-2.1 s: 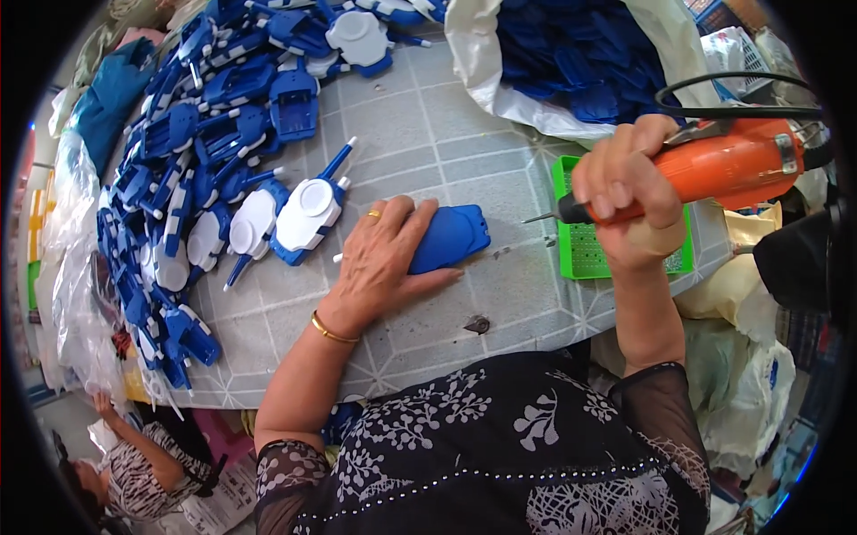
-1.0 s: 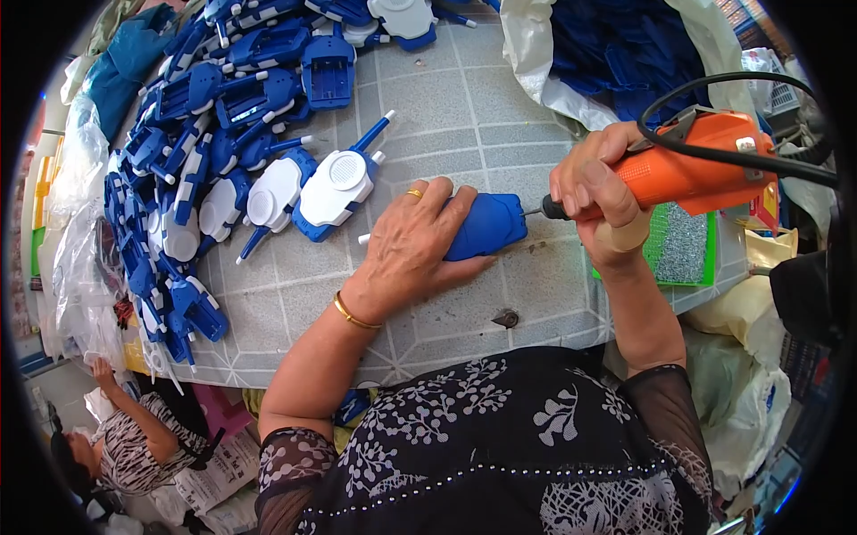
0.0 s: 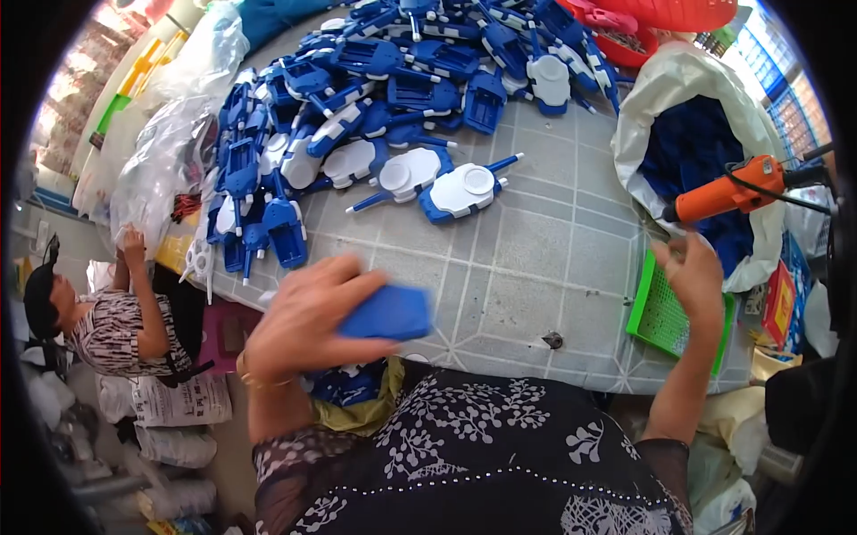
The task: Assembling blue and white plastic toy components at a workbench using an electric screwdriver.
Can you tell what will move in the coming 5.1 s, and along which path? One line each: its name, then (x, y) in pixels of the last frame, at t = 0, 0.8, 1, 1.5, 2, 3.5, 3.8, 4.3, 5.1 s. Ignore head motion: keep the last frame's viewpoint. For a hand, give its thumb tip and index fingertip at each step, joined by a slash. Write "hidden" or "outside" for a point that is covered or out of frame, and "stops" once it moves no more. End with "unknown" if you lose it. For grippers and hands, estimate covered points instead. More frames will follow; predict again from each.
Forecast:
blue and white toy walkie-talkie: (462, 190) (529, 237) (542, 259) (536, 259) (540, 263) (534, 263) (534, 264) (534, 267) (541, 271)
left hand: (392, 348)/(381, 282) (516, 298)/(497, 213) (543, 246)/(538, 225) (524, 291)/(529, 225) (538, 292)/(551, 241) (538, 303)/(548, 237) (539, 302)/(547, 240) (539, 302)/(548, 245) (539, 304)/(553, 247)
right hand: (658, 249)/(675, 236) (526, 211)/(537, 199) (527, 245)/(526, 196) (551, 283)/(556, 233) (680, 172)/(691, 161) (567, 297)/(563, 243) (570, 296)/(563, 248) (568, 296)/(557, 252) (572, 304)/(567, 257)

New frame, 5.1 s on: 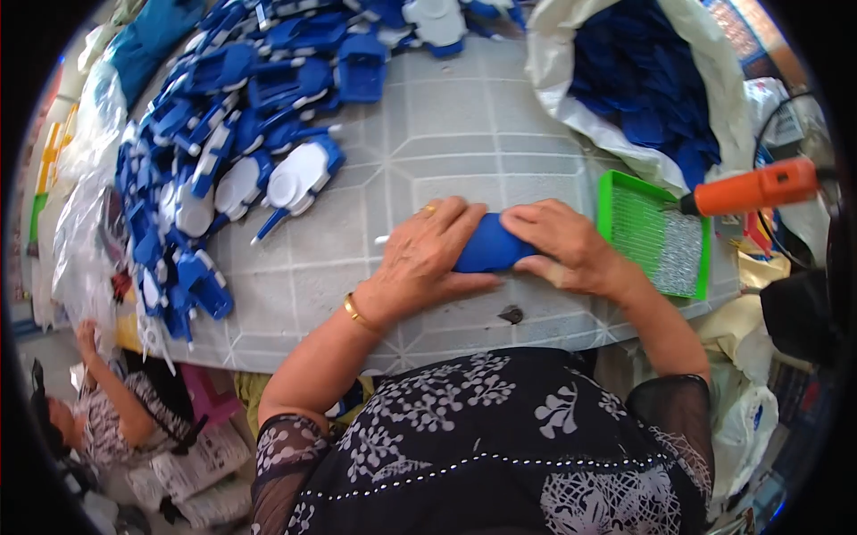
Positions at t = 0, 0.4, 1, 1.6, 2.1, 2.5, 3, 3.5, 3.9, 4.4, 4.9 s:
orange electric screwdriver: (753, 189) (753, 189) (756, 196) (743, 215) (740, 214) (740, 215) (737, 211) (674, 196) (671, 196) (672, 200) (676, 204)
right hand: (522, 268)/(502, 220) (700, 201)/(725, 195) (702, 168)/(709, 169) (691, 190)/(701, 194) (688, 188)/(699, 195) (692, 190)/(701, 196) (683, 194)/(692, 185) (606, 193)/(620, 171) (592, 191)/(611, 173) (598, 198)/(618, 177) (602, 204)/(622, 180)

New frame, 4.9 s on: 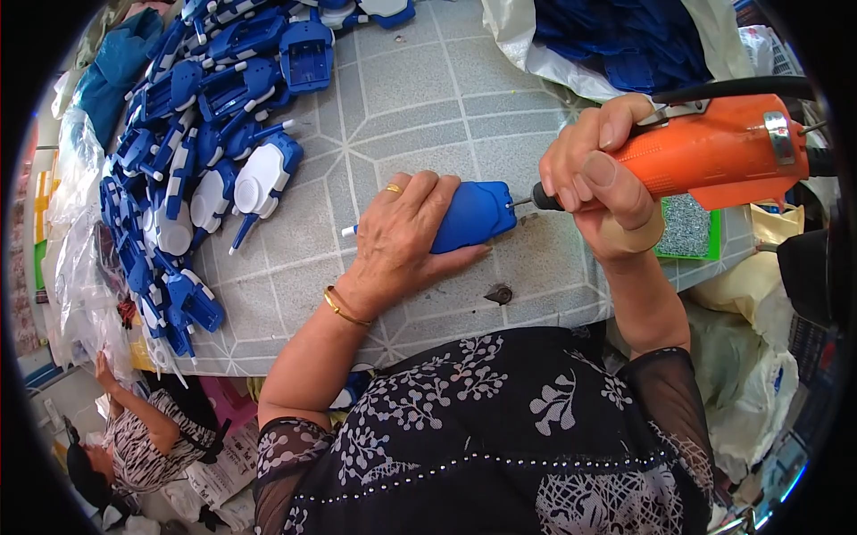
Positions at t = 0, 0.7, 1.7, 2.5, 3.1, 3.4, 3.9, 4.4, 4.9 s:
orange electric screwdriver: (683, 158) (685, 156) (670, 165) (697, 145) (805, 141) stops
blue and white toy walkie-talkie: (450, 218) (449, 218) (451, 218) (432, 206) (309, 401) hidden hidden hidden hidden
blue and white toy walkie-talkie: (262, 175) (262, 175) (262, 175) (262, 175) (259, 178) (329, 170) (426, 200) (412, 218) (418, 229)
blue plastic battery cover: (483, 211) (482, 211) (484, 212) (465, 195) (317, 391) hidden hidden hidden hidden
blue plastic battery cover: hidden hidden hidden hidden hidden hidden hidden (539, 70) (384, 173)
left hand: (472, 249)/(458, 182) (470, 251)/(458, 181) (473, 249)/(460, 184) (461, 238)/(440, 170) (325, 406)/(299, 391) (311, 356)/(268, 321) (452, 229)/(428, 166) (446, 242)/(413, 169) (391, 196)/(372, 202)
right hand: (585, 162)/(610, 130) (585, 156)/(611, 129) (552, 175)/(589, 151) (610, 123)/(618, 114) (297, 156)/(266, 152) (354, 150)/(349, 143) (590, 50)/(583, 36) (554, 62)/(533, 50) (376, 164)/(390, 138)

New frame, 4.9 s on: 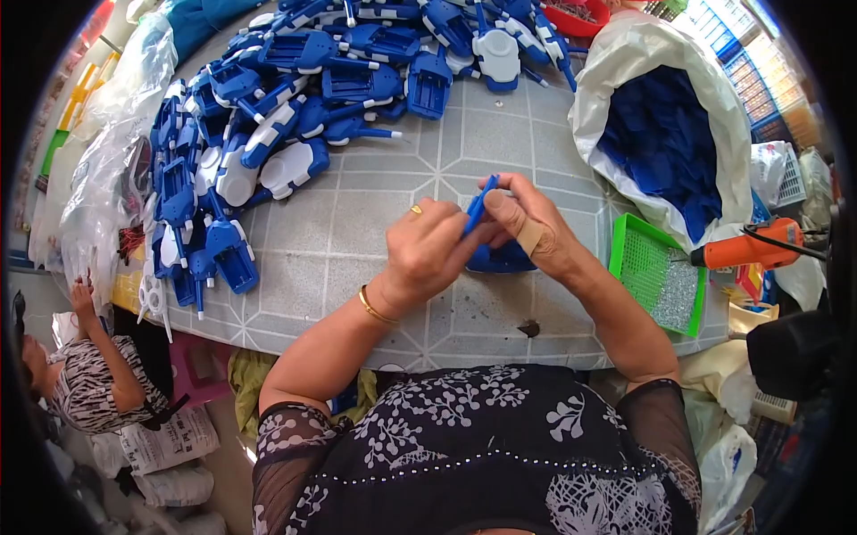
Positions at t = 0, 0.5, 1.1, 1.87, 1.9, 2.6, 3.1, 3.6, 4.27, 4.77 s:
orange electric screwdriver: (750, 246) (750, 246) (750, 246) (750, 246) (750, 246) (747, 216) (736, 255) (733, 261) (737, 251) (679, 222)
blue plastic battery cover: (479, 206) (525, 244) (517, 248) (515, 249) (516, 248) (512, 252) (507, 253) (507, 253) (513, 255) (518, 254)
left hand: (478, 226)/(466, 225) (490, 279)/(486, 217) (494, 284)/(490, 223) (496, 281)/(491, 222) (497, 281)/(493, 220) (491, 283)/(498, 224) (485, 283)/(492, 224) (482, 281)/(492, 222) (494, 285)/(497, 227) (500, 284)/(503, 227)
right hand: (486, 197)/(483, 182) (520, 274)/(524, 210) (523, 280)/(512, 229) (522, 278)/(510, 229) (523, 277)/(513, 228) (727, 213)/(735, 189) (696, 227)/(702, 239) (697, 232)/(698, 248) (713, 230)/(719, 241) (626, 216)/(643, 205)

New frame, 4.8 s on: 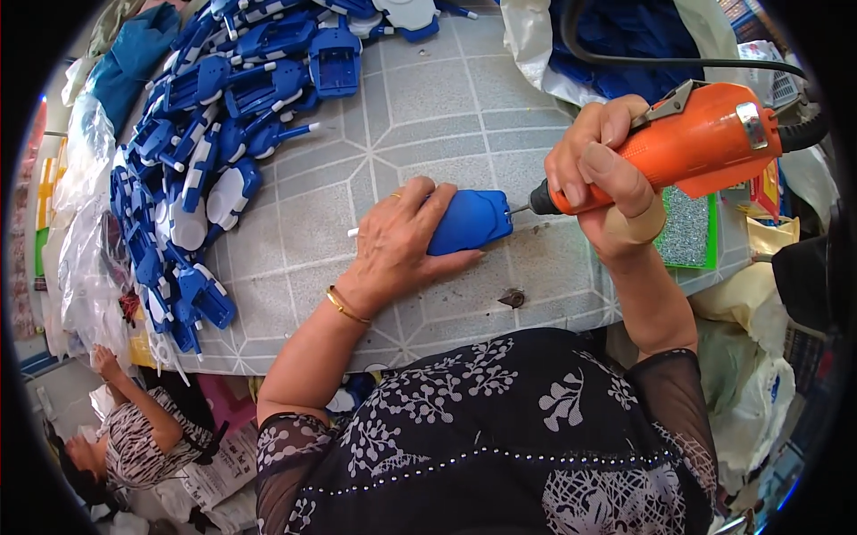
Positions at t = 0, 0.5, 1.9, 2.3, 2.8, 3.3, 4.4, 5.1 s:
orange electric screwdriver: (663, 151) (654, 155) (768, 134) stops
blue and white toy walkie-talkie: (449, 223) hidden (274, 397) (334, 410) hidden hidden hidden hidden
blue and white toy walkie-talkie: (335, 62) (335, 62) (335, 62) (351, 65) (480, 193) (501, 187) (471, 213) (485, 215)
blue plastic battery cover: (482, 217) hidden (282, 380) hidden hidden hidden hidden hidden
blue plastic battery cover: hidden hidden hidden hidden hidden (589, 73) (522, 204) (506, 214)
right hand: (585, 153)/(609, 132) (576, 157)/(601, 137) (557, 174)/(571, 152) (379, 102)/(371, 90) (555, 178)/(529, 162) (600, 75)/(604, 75) (543, 234)/(524, 185) (521, 239)/(501, 197)

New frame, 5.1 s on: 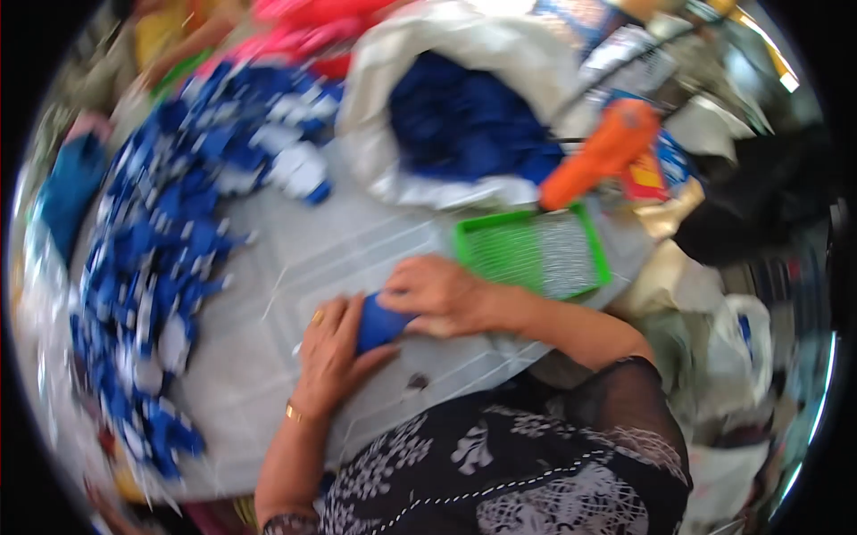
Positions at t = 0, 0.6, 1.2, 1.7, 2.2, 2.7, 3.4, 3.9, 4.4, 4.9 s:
orange electric screwdriver: (599, 154) (581, 154) (569, 172) (553, 182) (548, 187) (550, 187) (573, 183) (497, 223) (488, 232) (484, 232)
right hand: (414, 331)/(383, 304) (527, 201)/(572, 161) (510, 202)/(517, 167) (498, 187)/(512, 194) (492, 196)/(506, 196) (499, 189)/(515, 198) (525, 176)/(541, 186) (454, 234)/(462, 226) (440, 246)/(455, 240) (426, 249)/(449, 248)

